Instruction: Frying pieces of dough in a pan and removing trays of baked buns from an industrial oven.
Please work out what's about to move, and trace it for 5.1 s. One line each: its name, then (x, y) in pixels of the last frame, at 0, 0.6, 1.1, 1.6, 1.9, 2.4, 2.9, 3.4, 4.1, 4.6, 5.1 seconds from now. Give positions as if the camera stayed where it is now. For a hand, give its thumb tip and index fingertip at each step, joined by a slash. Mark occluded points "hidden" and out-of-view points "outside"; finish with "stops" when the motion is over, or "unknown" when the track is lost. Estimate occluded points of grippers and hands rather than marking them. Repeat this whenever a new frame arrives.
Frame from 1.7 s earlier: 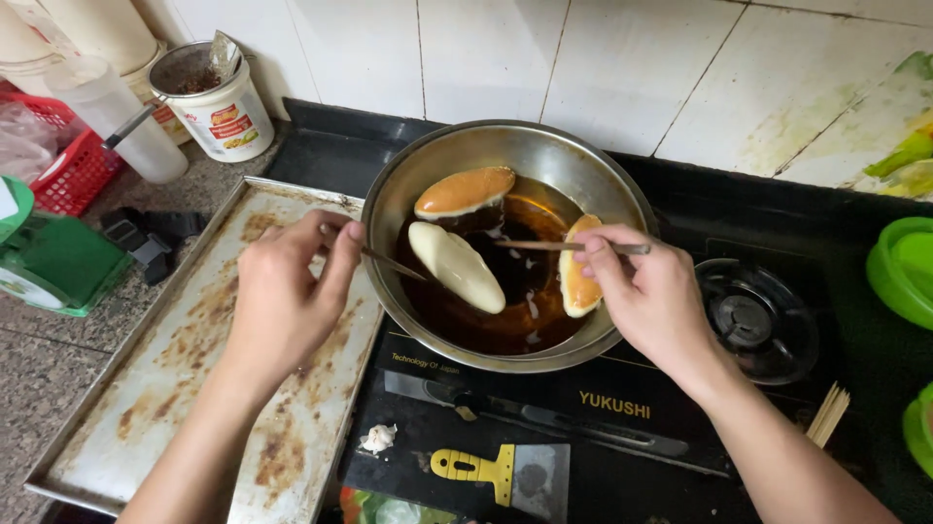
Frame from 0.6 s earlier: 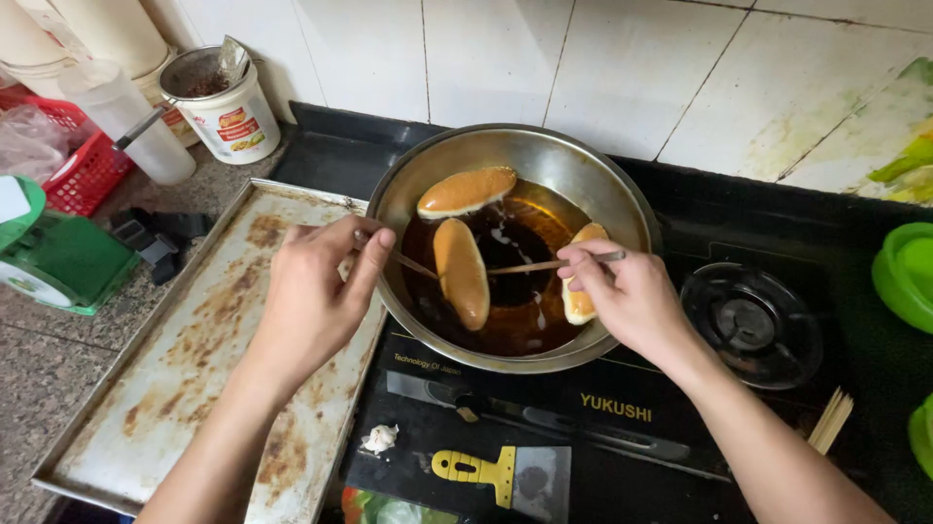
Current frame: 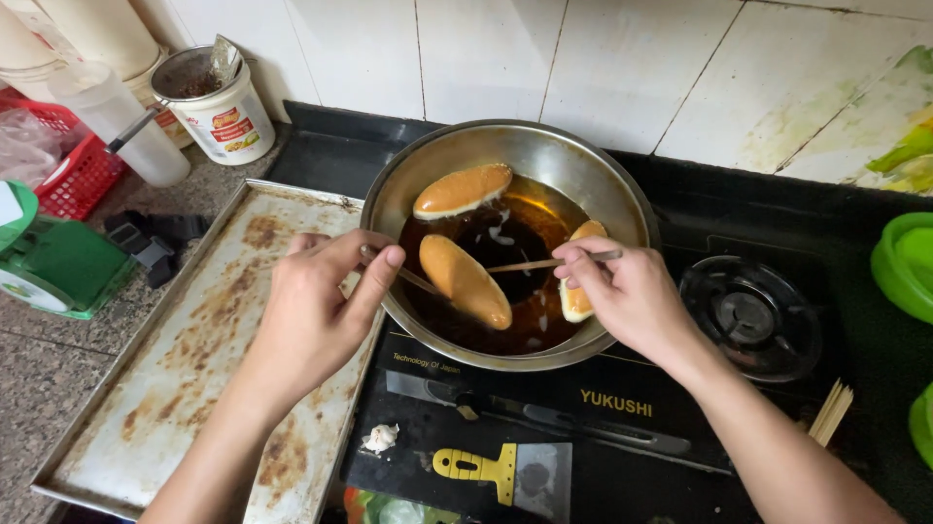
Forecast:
wooden chopstick: (402, 272) (406, 264) (466, 193) (484, 193) (486, 193) (494, 231) (541, 212) (540, 221) (507, 226) stops
wooden chopstick: (553, 262) (579, 278) (599, 285) (599, 286) (598, 285) (594, 285) (594, 288) (592, 288) (581, 285) (595, 295) (563, 303)
oval piece of fried dough: (465, 281) (481, 324) (488, 327) (486, 324) (486, 325) (484, 326) (480, 328) (479, 329) (478, 324) (483, 319) (484, 319)
left hand: (394, 255)/(395, 257) (387, 222)/(392, 242) (478, 98)/(460, 130) (510, 97)/(489, 122) (513, 97)/(493, 120) (533, 143)/(505, 183) (587, 123)/(561, 150) (589, 146)/(558, 174) (541, 169)/(514, 194) (543, 175)/(514, 203) (545, 176)/(513, 202)
right hand: (575, 254)/(560, 257) (603, 259)/(586, 278) (627, 264)/(605, 287) (627, 265)/(603, 286) (628, 266)/(600, 286) (623, 268)/(596, 286) (623, 265)/(596, 287) (619, 266)/(591, 285) (609, 265)/(586, 283) (630, 279)/(601, 286) (591, 291)/(575, 294)

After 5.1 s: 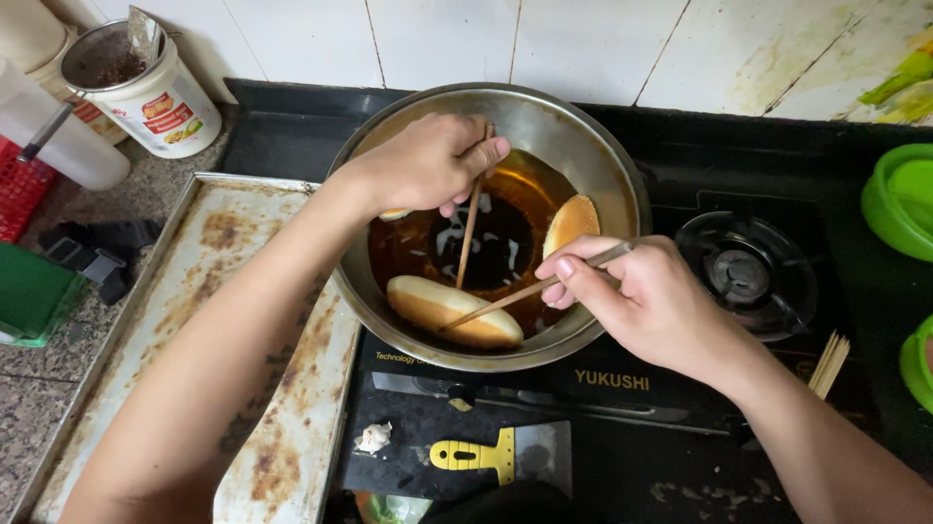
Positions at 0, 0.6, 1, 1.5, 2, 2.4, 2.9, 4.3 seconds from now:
wooden chopstick: (472, 208) (473, 209) (467, 200) (457, 199) (455, 196) (445, 170) (366, 184) (400, 220)
wooden chopstick: (536, 287) (589, 235) (567, 260) (566, 262) (559, 251) (553, 257) (554, 290) (535, 255)
oval piece of fried dough: (455, 311) (454, 312) (455, 312) (457, 311) (454, 310) (446, 307) (440, 300) (442, 299)
left hand: (507, 148)/(475, 180) (503, 154)/(480, 185) (493, 125)/(480, 163) (488, 135)/(457, 167) (485, 129)/(463, 160) (473, 95)/(446, 135) (385, 120)/(351, 173) (400, 168)/(374, 210)
right hand: (565, 272)/(549, 275) (620, 217)/(596, 239) (589, 233)/(574, 266) (588, 237)/(569, 260) (584, 224)/(567, 245) (573, 239)/(560, 255) (576, 293)/(559, 280) (553, 247)/(543, 251)

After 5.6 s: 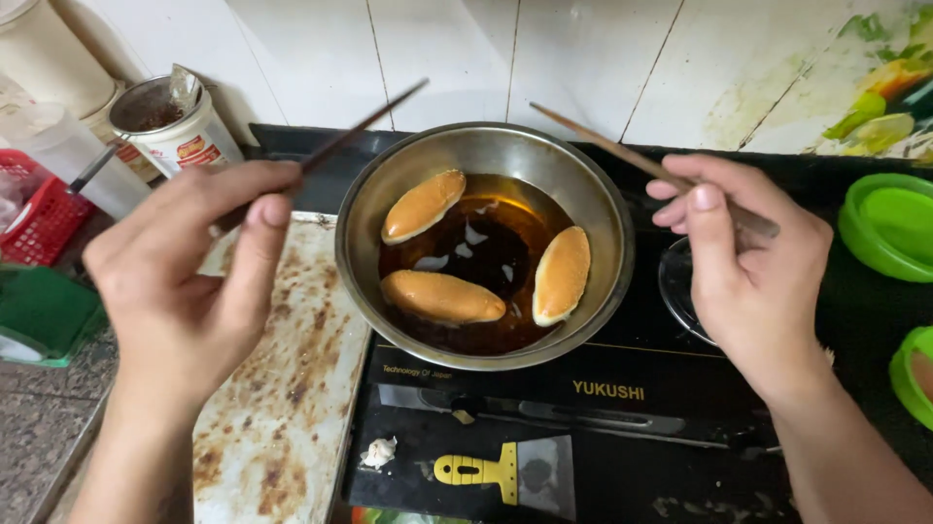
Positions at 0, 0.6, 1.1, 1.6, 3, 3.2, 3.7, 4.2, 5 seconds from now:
wooden chopstick: (324, 154) (297, 134) (298, 294) (239, 469) (425, 441) (425, 441) hidden hidden hidden
wooden chopstick: (652, 167) (650, 116) (439, 294) (241, 472) (431, 443) (431, 443) hidden hidden hidden
left hand: (280, 199)/(286, 176) (288, 244)/(298, 227) (273, 360)/(271, 329) (323, 473)/(314, 441) outside outside unknown
right hand: (687, 191)/(676, 165) (661, 183)/(647, 163) (439, 310)/(418, 266) (349, 479)/(296, 429) (443, 517)/(417, 504) outside unknown

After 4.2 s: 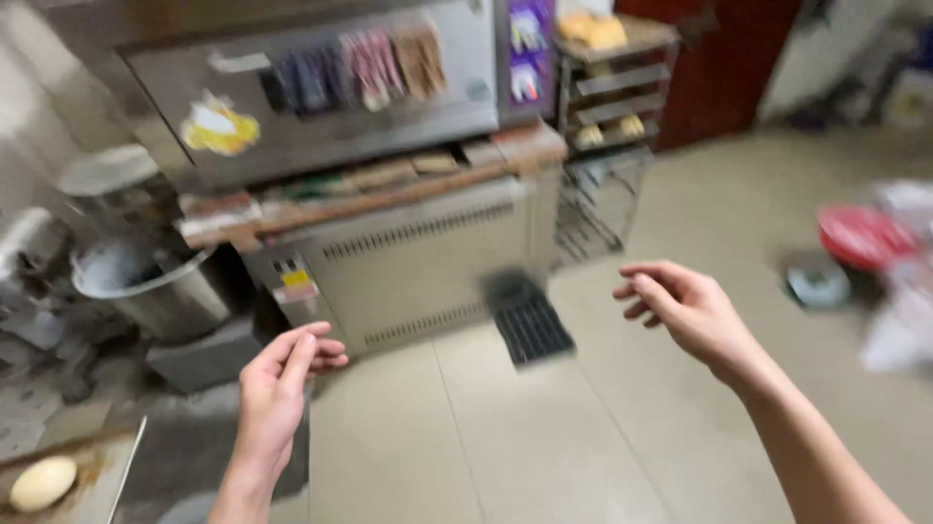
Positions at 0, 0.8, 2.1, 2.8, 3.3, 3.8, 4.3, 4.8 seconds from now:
black and red pliers: hidden outside outside (456, 38) (499, 69) (434, 86) (345, 110) (335, 123)
white pot holder with black trim: hidden hidden outside (241, 115) (253, 109) (290, 243) (309, 286) (261, 328)
steel oven door: (321, 95) (321, 95) (321, 95) (321, 95) (340, 96) (328, 158) (343, 179) (387, 131)
left hand: (304, 332)/(326, 324) (239, 111)/(250, 109) outside (217, 107)/(224, 97) (236, 111)/(240, 101) (276, 235)/(276, 227) (291, 275)/(298, 265) (249, 332)/(255, 328)
right hand: (637, 275)/(616, 270) outside outside (490, 59)/(479, 82) (535, 73)/(524, 107) (472, 85)/(470, 114) (355, 109)/(369, 126) (336, 121)/(345, 129)

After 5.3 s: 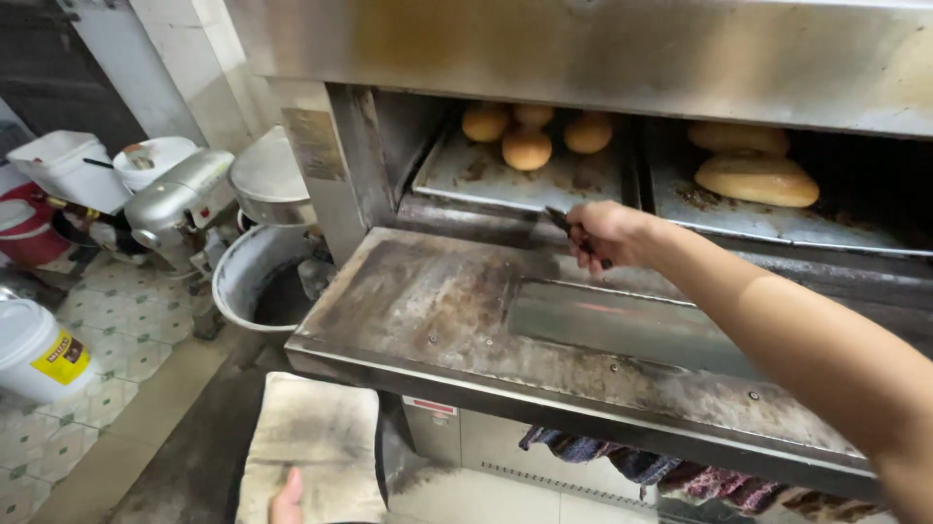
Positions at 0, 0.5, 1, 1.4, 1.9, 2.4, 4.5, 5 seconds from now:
black and red pliers: (577, 236) (603, 401) (653, 477) (690, 266) (647, 231) (806, 313) outside outside
white pot holder with black trim: (313, 448) (374, 460) (408, 451) (384, 397) (266, 521) outside outside outside
baking tray of round sesame buns: (525, 163) hidden (503, 376) (477, 346) (424, 362) (467, 464) outside outside
left hand: (307, 458)/(317, 454) (358, 470)/(357, 451) (404, 470)/(376, 440) (379, 405)/(366, 394) outside/(254, 510) outside outside outside
right hand: (567, 217)/(578, 234) (592, 384)/(618, 433) (678, 472)/outside (677, 243)/(705, 276) (626, 217)/(658, 237) (778, 292)/(833, 331) outside outside

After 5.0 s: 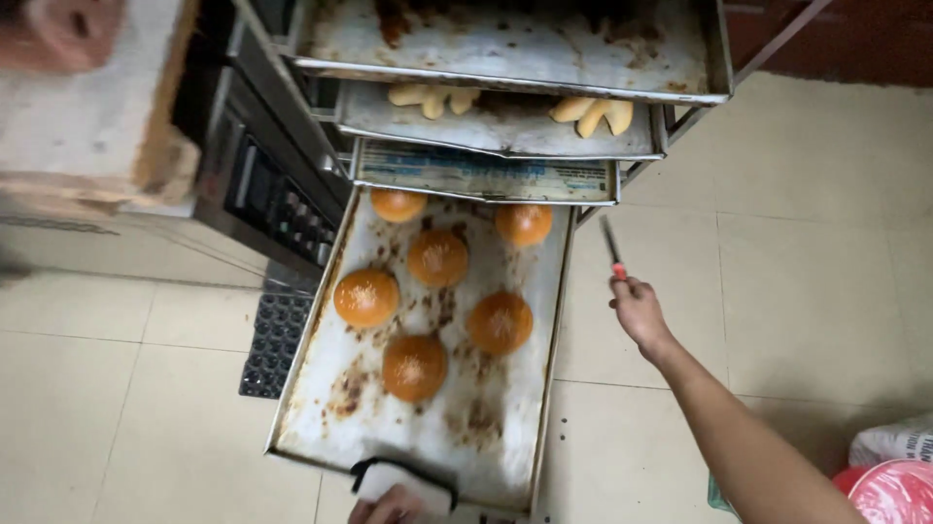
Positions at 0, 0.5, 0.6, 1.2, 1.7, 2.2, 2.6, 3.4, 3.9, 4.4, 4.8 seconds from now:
black and red pliers: (617, 265) (684, 391) (688, 403) (648, 378) (399, 250) outside outside outside outside outside outside
white pot holder with black trim: (404, 488) (465, 296) (469, 271) (411, 344) (80, 432) outside outside outside outside outside outside
baking tray of round sesame buns: (426, 335) (468, 236) (471, 227) (488, 228) (488, 228) hidden hidden hidden hidden hidden hidden
left hand: (408, 481)/(407, 463) (459, 305)/(461, 302) (464, 279)/(464, 278) (398, 355)/(403, 351) (39, 469)/(71, 444) unknown
right hand: (618, 285)/(610, 293) (687, 408)/(666, 413) (690, 421)/(671, 427) (657, 404)/(636, 399) (429, 277)/(398, 309) outside outside outside outside outside outside

